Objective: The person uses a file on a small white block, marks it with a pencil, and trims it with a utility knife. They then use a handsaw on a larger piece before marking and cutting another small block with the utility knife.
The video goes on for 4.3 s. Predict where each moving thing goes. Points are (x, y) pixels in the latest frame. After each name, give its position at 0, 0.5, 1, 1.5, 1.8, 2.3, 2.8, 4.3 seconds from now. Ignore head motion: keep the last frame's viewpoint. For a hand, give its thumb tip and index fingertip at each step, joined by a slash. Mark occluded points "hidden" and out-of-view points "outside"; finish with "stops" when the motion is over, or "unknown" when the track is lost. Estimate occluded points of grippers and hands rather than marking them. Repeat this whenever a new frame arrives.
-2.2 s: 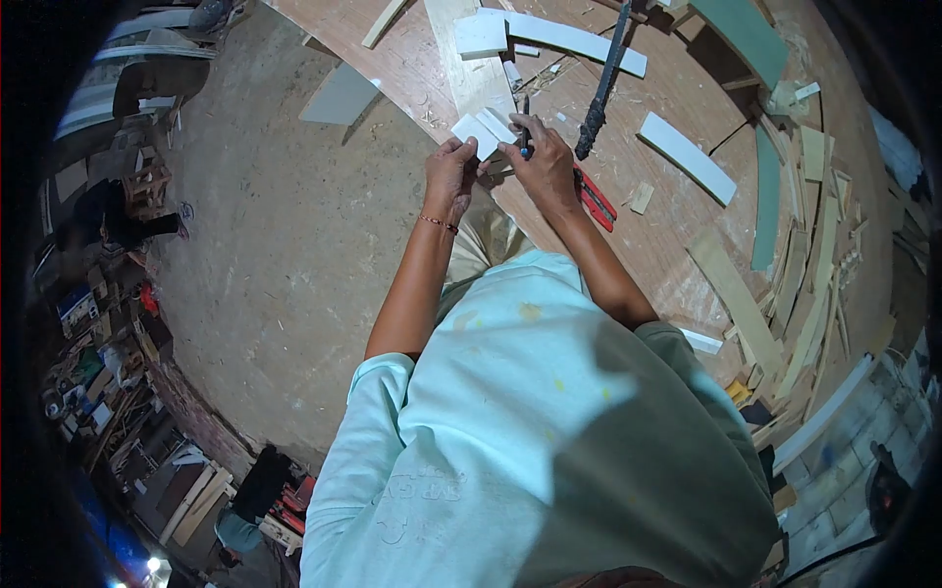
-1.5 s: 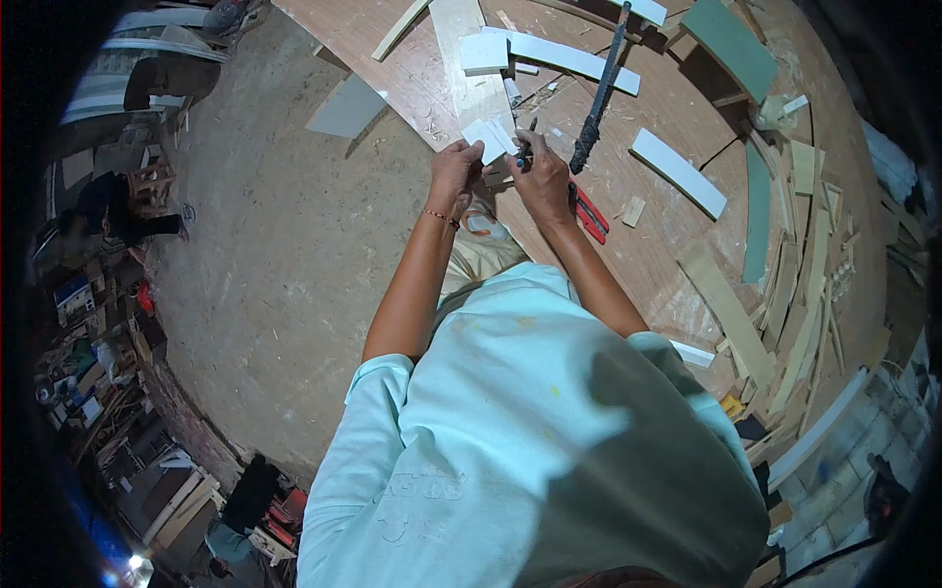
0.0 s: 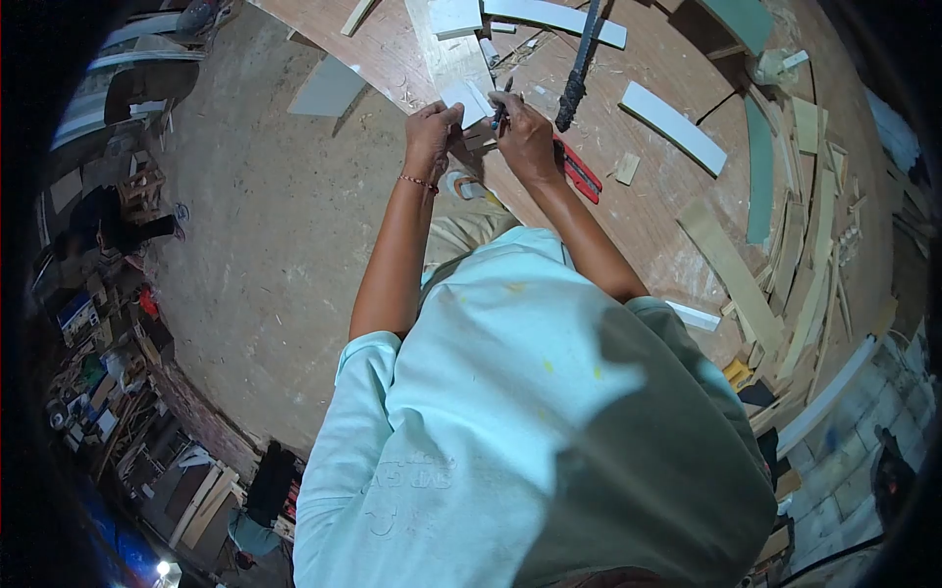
right hand: (503, 115)/(497, 95) (496, 117)/(493, 97) (500, 115)/(494, 95) (501, 115)/(496, 96) (503, 115)/(498, 97) (500, 118)/(498, 97) (502, 116)/(498, 95) (485, 102)/(482, 90)

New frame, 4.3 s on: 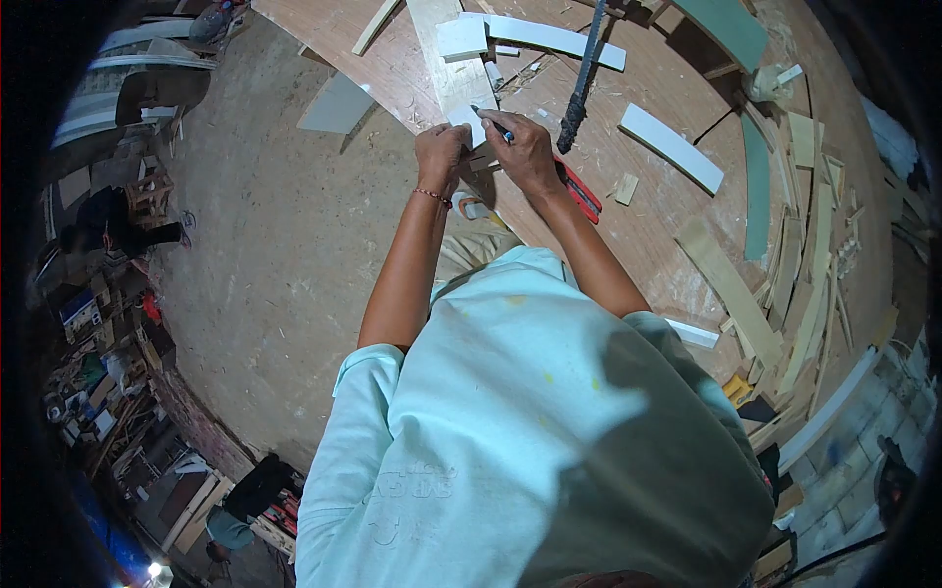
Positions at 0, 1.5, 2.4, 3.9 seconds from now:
black marking pencil: (495, 125) (496, 121) (519, 127) (501, 135)
right hand: (489, 125)/(486, 113) (489, 120)/(487, 112) (510, 128)/(507, 118) (498, 138)/(494, 124)

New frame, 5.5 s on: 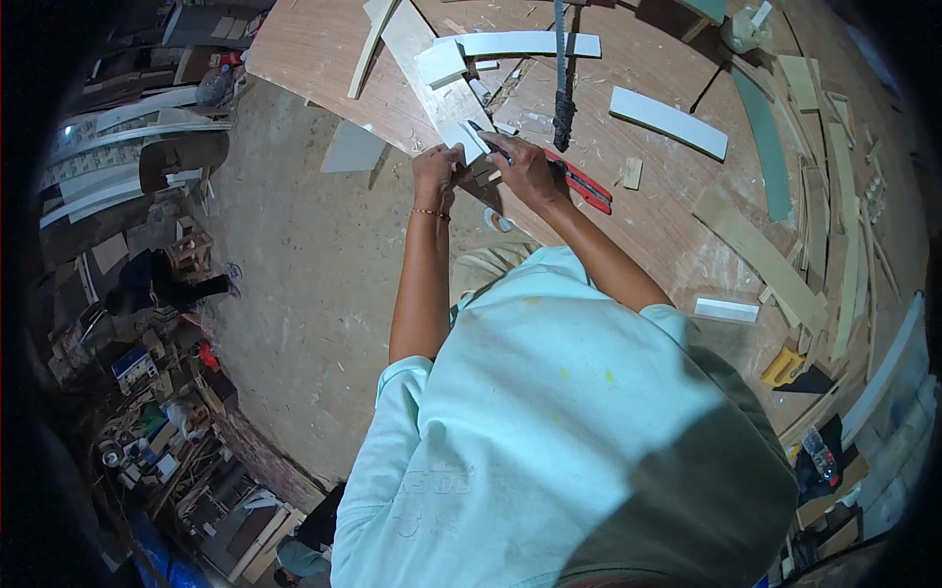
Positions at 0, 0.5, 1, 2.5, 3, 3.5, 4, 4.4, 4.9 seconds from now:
flat white rectangular block: (461, 141) (461, 142) (460, 143) (460, 144) (462, 144) (461, 144) (461, 144) (459, 150) (540, 159)
black marking pencil: (492, 143) (492, 144) (491, 144) (489, 148) (504, 162) (487, 147) (489, 145) (539, 140) (564, 133)
left hand: (460, 144)/(456, 154) (461, 146)/(457, 156) (462, 146)/(460, 156) (462, 145)/(458, 156) (461, 144)/(459, 156) (462, 145)/(460, 157) (463, 146)/(459, 158) (460, 153)/(459, 164) (537, 171)/(529, 174)
right hand: (492, 155)/(483, 132) (494, 156)/(484, 133) (493, 155)/(484, 133) (486, 151)/(484, 142) (500, 162)/(498, 155) (485, 152)/(484, 143) (487, 148)/(487, 143) (527, 141)/(527, 136) (556, 144)/(567, 146)

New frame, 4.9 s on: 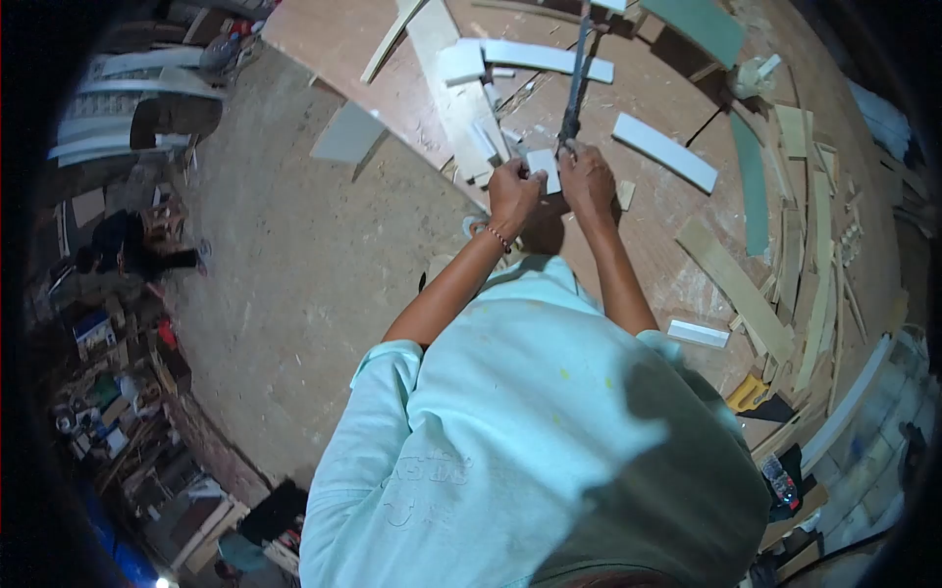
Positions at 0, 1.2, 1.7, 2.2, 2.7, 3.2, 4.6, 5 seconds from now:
flat white rectangular block: (543, 169) (482, 142) (464, 146) (462, 153) (470, 146) stops
black marking pencil: (568, 148) (507, 140) (501, 134) (517, 134) (516, 126) (513, 119) stops
left hand: (539, 180)/(530, 182) (485, 145)/(483, 158) (459, 148)/(458, 163) (460, 156)/(462, 173) (463, 146)/(465, 162) stops
right hand: (560, 157)/(569, 161) (499, 148)/(503, 131) (491, 150)/(497, 128) (501, 131)/(503, 127) (510, 120)/(507, 125) (504, 118)/(504, 121) (501, 117)/(498, 122) (500, 119)/(496, 124)

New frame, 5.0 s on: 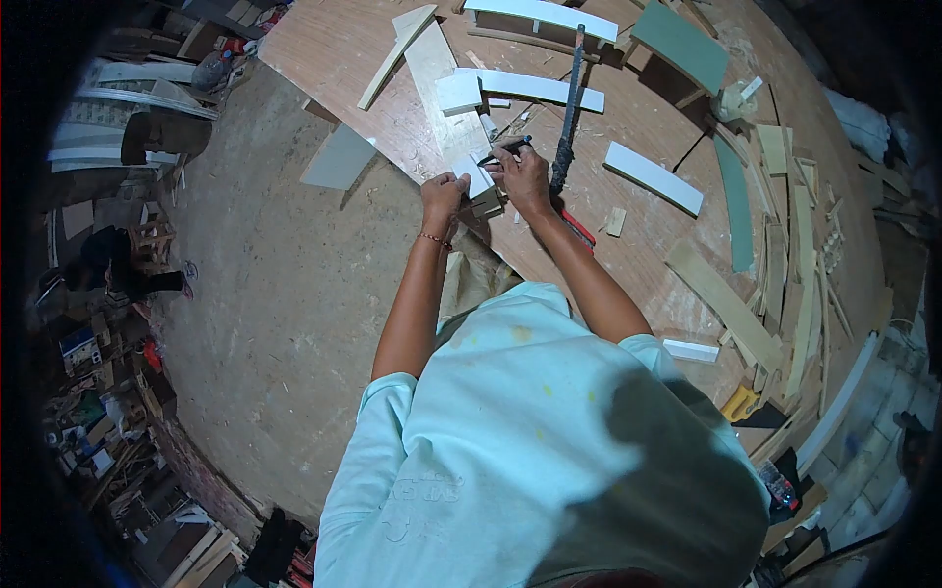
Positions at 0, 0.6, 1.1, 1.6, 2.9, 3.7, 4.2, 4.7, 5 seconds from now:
flat white rectangular block: (471, 176) (470, 175) (469, 174) (470, 174) (468, 181) (541, 217) (556, 212) (571, 207) (571, 207)
black marking pencil: (505, 150) (501, 153) (505, 170) (504, 158) hidden (599, 189) stops
red utility knife: (577, 228) (577, 228) (577, 228) (577, 228) (541, 203) (538, 197) (539, 191) (501, 179) (490, 178)
left hand: (467, 176)/(462, 188) (467, 177)/(461, 187) (469, 174)/(463, 187) (469, 174)/(462, 186) (467, 182)/(466, 192) (545, 218)/(540, 219) (468, 175)/(461, 173) (470, 157)/(461, 153) (471, 157)/(467, 157)
right hand: (500, 149)/(495, 154) (492, 157)/(492, 157) (498, 174)/(502, 166) (494, 162)/(499, 159) (545, 172)/(557, 174) (542, 196)/(551, 190) (537, 203)/(546, 192) (497, 185)/(502, 156) (491, 185)/(489, 147)

